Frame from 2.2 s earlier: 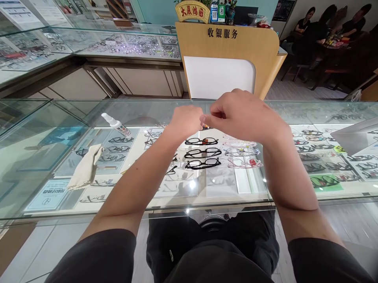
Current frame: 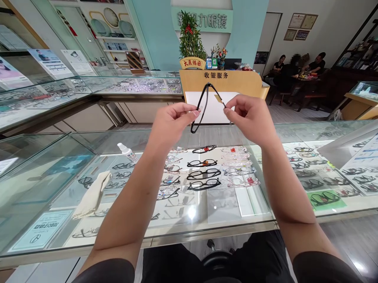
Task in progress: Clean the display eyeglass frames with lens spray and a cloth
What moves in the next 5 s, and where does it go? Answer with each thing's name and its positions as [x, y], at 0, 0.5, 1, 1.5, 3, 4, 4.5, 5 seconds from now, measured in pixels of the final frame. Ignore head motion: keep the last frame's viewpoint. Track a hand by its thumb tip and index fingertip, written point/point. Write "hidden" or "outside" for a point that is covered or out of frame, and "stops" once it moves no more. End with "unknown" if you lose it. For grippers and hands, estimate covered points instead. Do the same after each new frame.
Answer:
black-framed eyeglasses with yellow tag: [203, 108] [201, 108] [201, 110] [182, 94] [208, 108] [212, 107] [203, 114] [203, 113]
small white spray bottle: [127, 153] [127, 153] [127, 153] [127, 153] [127, 153] [169, 111] [181, 116] [184, 115]
left hand: [201, 113]/[198, 112] [199, 112]/[196, 115] [201, 113]/[198, 117] [181, 97]/[180, 100] [144, 156]/[128, 150] [149, 74]/[180, 118] [180, 95]/[189, 120] [185, 96]/[192, 121]
right hand: [226, 111]/[227, 116] [229, 102]/[228, 99] [216, 118]/[205, 106] [216, 126]/[217, 129] [207, 119]/[206, 123] [207, 113]/[203, 125] [200, 119]/[192, 123] [200, 119]/[193, 126]

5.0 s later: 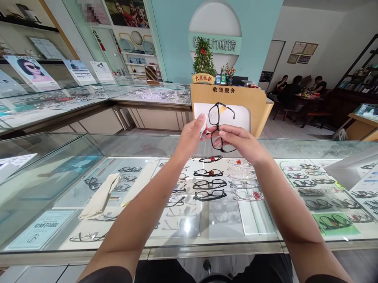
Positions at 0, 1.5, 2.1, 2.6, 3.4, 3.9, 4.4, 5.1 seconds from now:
black-framed eyeglasses with yellow tag: [219, 126] [226, 119] [223, 121] [223, 120] [227, 120] [230, 122] [216, 129] [208, 133]
small white spray bottle: [203, 127] [138, 147] [142, 154] stops
cream cleaning cloth: [99, 197] [99, 197] [99, 197] [107, 196] [88, 193] [181, 137] [189, 134] [200, 129]
left hand: [205, 110]/[206, 132] [145, 150]/[144, 148] [149, 157]/[145, 153] [126, 177]/[114, 174] [88, 170]/[81, 177] [165, 137]/[172, 121] unknown
right hand: [217, 132]/[208, 137] [225, 121]/[216, 123] [222, 124]/[214, 125] [223, 125]/[215, 126] [228, 124]/[218, 126] [229, 125]/[218, 129] [216, 134]/[209, 141] [206, 137]/[202, 143]

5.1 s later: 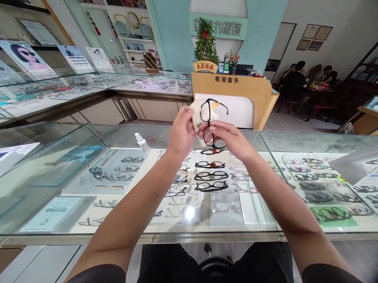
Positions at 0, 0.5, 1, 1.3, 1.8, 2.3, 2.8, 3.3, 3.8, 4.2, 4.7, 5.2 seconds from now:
black-framed eyeglasses with yellow tag: [210, 123] [209, 124] [211, 124] [210, 127] [212, 124] [208, 127] [212, 124] [211, 125] [210, 126] [213, 124] [210, 126] [220, 113]
cream cleaning cloth: [201, 116] [203, 121] [207, 119] [204, 123] [208, 122] [204, 124] [205, 121] [204, 123] [206, 123] [207, 123] [205, 121] [214, 141]
left hand: [195, 104]/[194, 115] [207, 112]/[200, 111] [210, 117]/[203, 120] [210, 116]/[204, 123] [212, 120]/[206, 115] [201, 106]/[201, 119] [211, 121]/[205, 110] [199, 106]/[202, 117] [207, 114]/[203, 117] [210, 119]/[207, 111] [197, 104]/[204, 113] [211, 115]/[216, 121]
right hand: [208, 127]/[203, 133] [208, 128]/[204, 138] [211, 127]/[207, 136] [207, 133]/[203, 141] [212, 125]/[205, 133] [206, 130]/[201, 134] [209, 126]/[207, 129] [208, 129]/[206, 133] [206, 131]/[205, 136] [213, 124]/[210, 130] [207, 128]/[205, 131] [221, 115]/[218, 118]

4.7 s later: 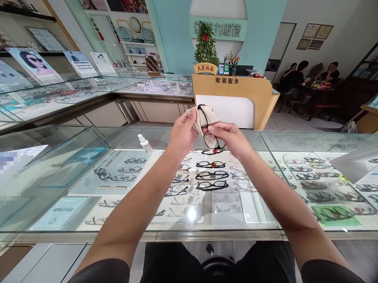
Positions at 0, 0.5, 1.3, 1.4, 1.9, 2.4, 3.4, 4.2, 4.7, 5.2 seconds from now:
black-framed eyeglasses with yellow tag: [209, 127] [219, 114] [214, 117] [214, 117] [215, 114] [217, 116] [217, 115] [218, 115] [220, 114] [227, 112]
cream cleaning cloth: [204, 122] [213, 141] [210, 140] [210, 140] [213, 140] [212, 140] [211, 140] [211, 141] [213, 142] [119, 177]
left hand: [197, 105]/[203, 114] [210, 116]/[215, 121] [220, 125]/[212, 136] [223, 131]/[214, 134] [223, 129]/[218, 128] [216, 122]/[215, 131] [220, 129]/[218, 131] [223, 128]/[218, 130] [214, 118]/[211, 135] [126, 146]/[122, 162]
right hand: [206, 128]/[204, 132] [220, 116]/[217, 119] [215, 120]/[211, 122] [216, 120]/[211, 121] [216, 116]/[210, 120] [217, 117]/[212, 120] [219, 116]/[214, 119] [218, 117]/[215, 119] [221, 114]/[217, 119] [231, 112]/[228, 118]

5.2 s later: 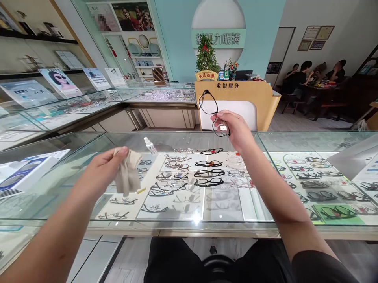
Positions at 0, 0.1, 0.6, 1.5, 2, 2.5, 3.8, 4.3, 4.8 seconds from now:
black-framed eyeglasses with yellow tag: [214, 114] [215, 115] [198, 125] [206, 121] [218, 113] [219, 117] [206, 108] [206, 104] [206, 104]
cream cleaning cloth: [128, 172] [120, 186] [161, 158] [197, 152] [150, 177] [125, 191] stops
left hand: [133, 146]/[130, 160] [128, 160]/[122, 172] [159, 148]/[155, 145] [197, 141]/[191, 147] [145, 158]/[143, 161] [128, 170]/[113, 169] [204, 116]/[187, 101] [198, 111]/[186, 97] [196, 110]/[185, 100]
right hand: [217, 114]/[216, 120] [217, 115]/[214, 120] [198, 129]/[196, 131] [199, 126]/[199, 129] [218, 114]/[215, 119] [222, 117]/[219, 125] [216, 117]/[227, 97] [218, 111]/[228, 100] [220, 111]/[226, 100]

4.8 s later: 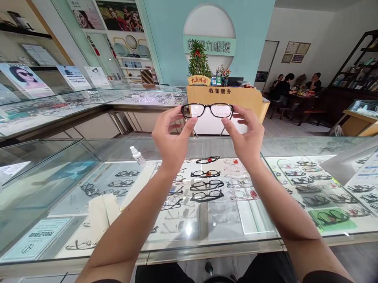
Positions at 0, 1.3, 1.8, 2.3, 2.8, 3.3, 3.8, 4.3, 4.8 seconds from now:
left hand: [196, 118]/[183, 107] [198, 119]/[179, 108] [199, 120]/[181, 109] [200, 120]/[184, 112] [203, 123]/[184, 110] [202, 122]/[182, 109] [201, 121]/[188, 110] [205, 124]/[186, 110] [198, 125]/[181, 105]

